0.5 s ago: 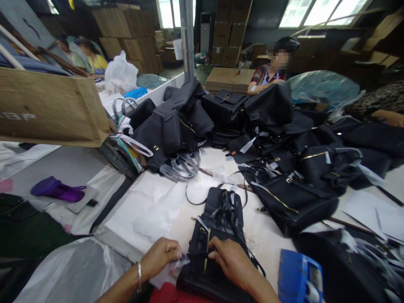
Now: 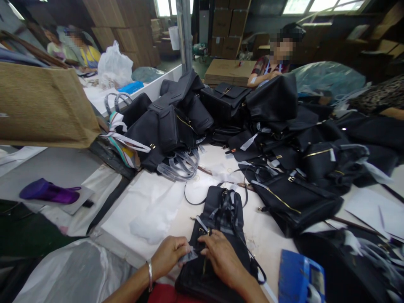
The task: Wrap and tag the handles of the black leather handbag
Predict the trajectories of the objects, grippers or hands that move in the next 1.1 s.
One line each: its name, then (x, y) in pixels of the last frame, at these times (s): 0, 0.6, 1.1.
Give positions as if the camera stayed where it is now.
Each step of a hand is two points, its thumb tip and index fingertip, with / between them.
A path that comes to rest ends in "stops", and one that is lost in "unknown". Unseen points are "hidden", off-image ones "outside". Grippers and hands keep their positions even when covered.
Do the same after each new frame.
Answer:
black leather handbag with gold zipper: (217, 244) (215, 239) (217, 232)
clear plastic wrapping strip: (186, 257) (193, 242) (210, 218)
left hand: (192, 249)/(190, 259) (193, 235)/(192, 235) (155, 217)/(158, 214)
right hand: (204, 253)/(197, 244) (208, 235)/(206, 238) (231, 218)/(230, 219)

